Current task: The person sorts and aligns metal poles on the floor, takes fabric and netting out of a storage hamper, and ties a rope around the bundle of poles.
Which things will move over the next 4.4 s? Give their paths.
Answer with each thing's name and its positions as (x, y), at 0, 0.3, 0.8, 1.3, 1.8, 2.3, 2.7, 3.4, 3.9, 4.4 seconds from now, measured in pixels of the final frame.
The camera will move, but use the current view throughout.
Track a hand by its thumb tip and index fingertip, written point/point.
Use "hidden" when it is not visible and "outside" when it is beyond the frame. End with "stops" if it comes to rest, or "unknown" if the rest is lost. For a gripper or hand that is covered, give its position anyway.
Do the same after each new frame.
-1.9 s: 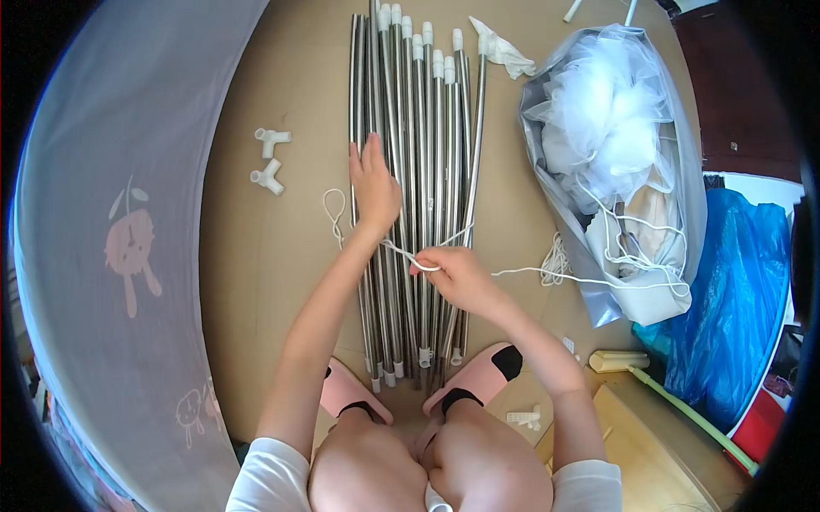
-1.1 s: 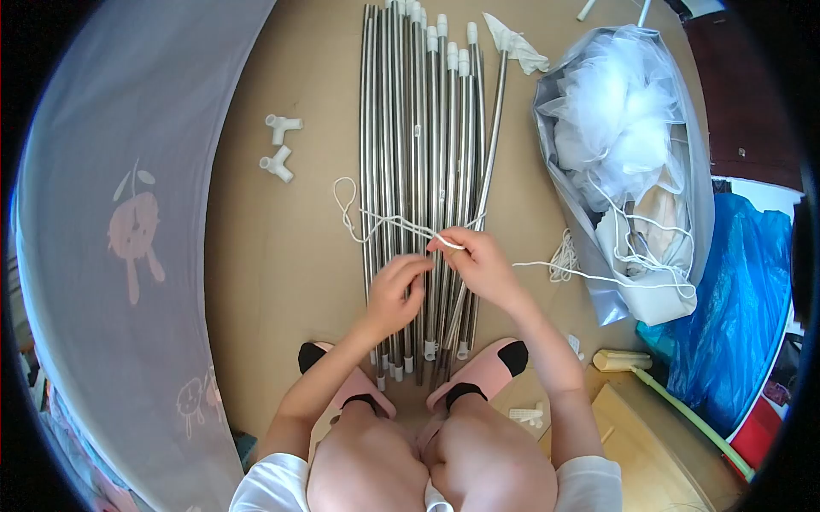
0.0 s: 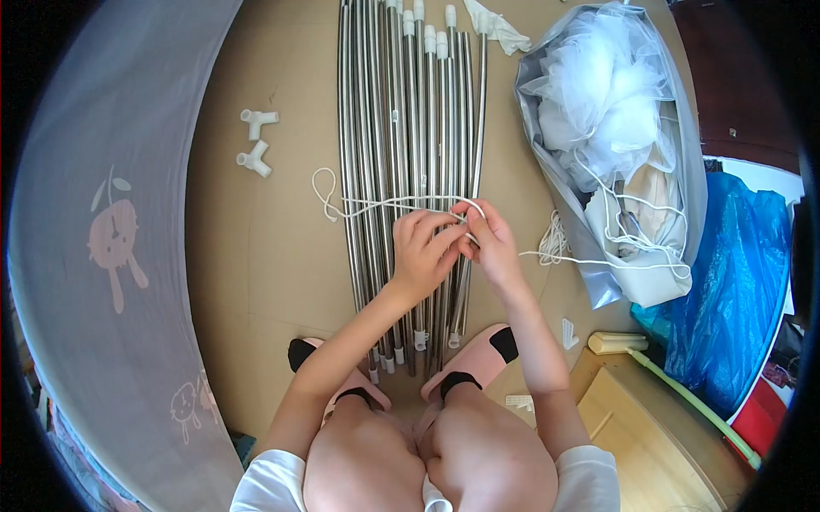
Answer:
white rope: (448, 212) (450, 222) (444, 238) (441, 245) (437, 249) (425, 210) (431, 203) (421, 201) (416, 201) (410, 196)
left hand: (452, 243)/(458, 229) (456, 243)/(459, 237) (441, 233)/(434, 233) (436, 247)/(439, 240) (435, 249)/(440, 237) (384, 200)/(395, 185) (279, 187)/(290, 166) (370, 217)/(358, 208) (342, 204)/(341, 204) (302, 196)/(307, 193)
right hand: (470, 211)/(455, 213) (472, 222)/(462, 221) (453, 246)/(450, 246) (432, 251)/(428, 261) (427, 259)/(419, 264) (459, 240)/(448, 245) (486, 207)/(480, 220) (463, 217)/(477, 194) (464, 203)/(469, 202) (480, 200)/(486, 201)

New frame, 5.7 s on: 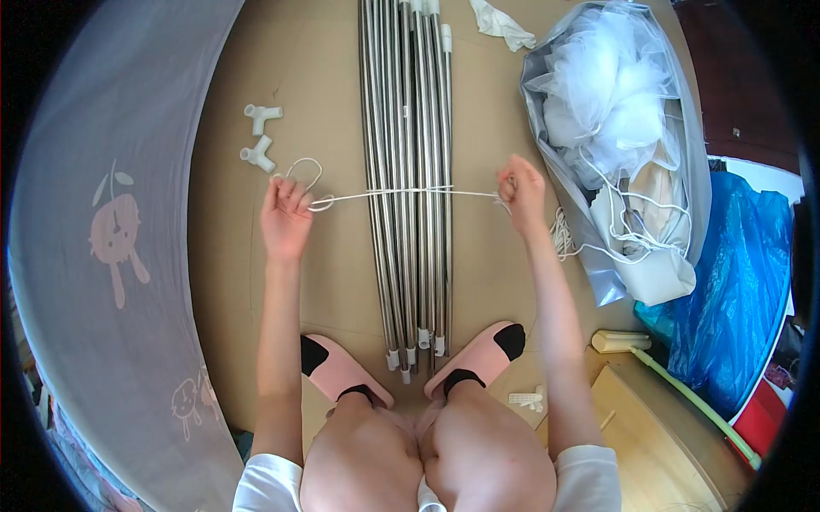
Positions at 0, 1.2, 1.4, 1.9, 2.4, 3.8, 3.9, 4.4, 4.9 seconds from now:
bundle of metal poles: (409, 179) (410, 178) (406, 181) (402, 182) (406, 185) (390, 169) (386, 168) (382, 170) (376, 173)
white rope: (413, 191) (411, 188) (408, 192) (402, 193) (406, 192) (391, 158) (385, 155) (381, 157) (375, 160)
left hand: (289, 183)/(298, 185) (337, 195)/(327, 201) (319, 195)/(308, 200) (304, 193)/(292, 200) (326, 195)/(306, 203) (376, 181)/(384, 186) (376, 182)/(385, 183) (374, 182)/(381, 177) (365, 178)/(375, 177)
right hand: (511, 165)/(505, 181) (467, 196)/(474, 205) (477, 202)/(488, 208) (470, 202)/(483, 210) (451, 187)/(460, 192) (406, 162)/(400, 167) (402, 163)/(394, 168) (389, 178)/(378, 182) (394, 179)/(399, 188)

